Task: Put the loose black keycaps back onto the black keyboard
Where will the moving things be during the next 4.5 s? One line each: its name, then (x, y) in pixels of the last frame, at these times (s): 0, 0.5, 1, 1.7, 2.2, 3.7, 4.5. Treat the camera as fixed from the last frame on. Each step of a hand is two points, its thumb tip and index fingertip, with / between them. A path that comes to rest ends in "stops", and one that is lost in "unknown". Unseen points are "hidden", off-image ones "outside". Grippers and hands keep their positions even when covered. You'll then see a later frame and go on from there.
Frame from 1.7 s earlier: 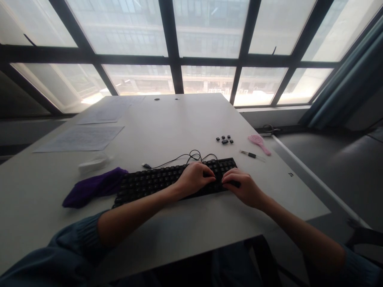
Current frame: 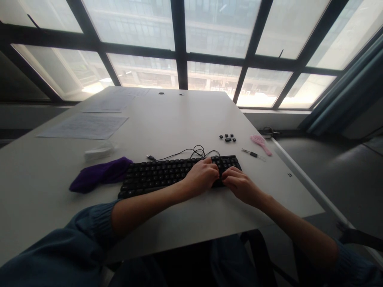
left hand: (218, 176)/(217, 182) (221, 181)/(217, 181) (217, 176)/(219, 177) (217, 176)/(217, 182) (215, 177)/(217, 185) (222, 137)/(222, 136) (226, 175)/(228, 174)
right hand: (225, 181)/(224, 189) (225, 184)/(223, 189) (226, 185)/(223, 188) (226, 184)/(222, 187) (226, 184)/(222, 187) (221, 133)/(226, 135) (237, 174)/(235, 177)

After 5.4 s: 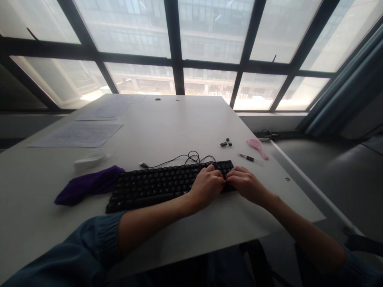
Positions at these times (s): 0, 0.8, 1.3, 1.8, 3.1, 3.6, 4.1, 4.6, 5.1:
wide black keycap: (223, 144) (223, 144) (223, 144) (223, 144) (223, 144) (223, 144) (223, 144) (224, 144) (226, 156)
left hand: (225, 183)/(226, 187) (227, 183)/(222, 187) (221, 143)/(221, 143) (225, 147)/(225, 141) (223, 177)/(227, 175) (223, 176)/(227, 175) (223, 176)/(227, 174) (225, 144)/(224, 142) (225, 159)/(227, 158)
right hand: (229, 181)/(227, 187) (229, 180)/(232, 185) (231, 138)/(228, 137) (229, 139)/(227, 140) (234, 179)/(232, 185) (234, 180)/(231, 186) (234, 181)/(233, 184) (232, 145)/(229, 144) (232, 150)/(232, 151)

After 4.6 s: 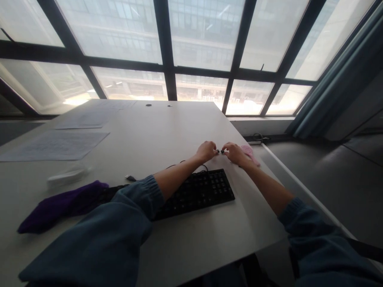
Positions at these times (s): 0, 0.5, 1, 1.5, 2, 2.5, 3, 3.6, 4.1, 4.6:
black keyboard: (170, 198) (170, 198) (170, 198) (170, 198) (170, 198) (170, 198) (170, 198) (166, 195) (174, 155) (202, 135)
wide black keycap: (216, 151) (219, 166) hidden hidden hidden hidden hidden hidden hidden hidden
left hand: (217, 152)/(216, 150) (217, 169)/(219, 167) (219, 200)/(222, 199) (221, 200)/(220, 202) (220, 200)/(218, 204) (218, 197)/(220, 190) (122, 198)/(123, 179) (95, 212)/(96, 201) (131, 160)/(131, 157) (173, 134)/(170, 133)
right hand: (225, 152)/(222, 152) (225, 159)/(224, 159) (229, 196)/(227, 200) (230, 195)/(227, 201) (230, 196)/(229, 202) (239, 192)/(234, 190) (241, 191)/(236, 185) (231, 184)/(230, 181) (218, 147)/(221, 150) (232, 132)/(237, 132)

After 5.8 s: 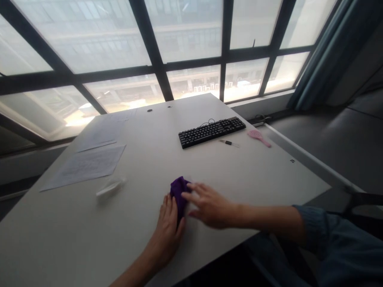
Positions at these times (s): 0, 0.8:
purple cloth: (180, 195) (318, 155)
left hand: (180, 215)/(176, 196) (169, 202)/(174, 197)
right hand: (190, 209)/(184, 190) (313, 162)/(307, 161)

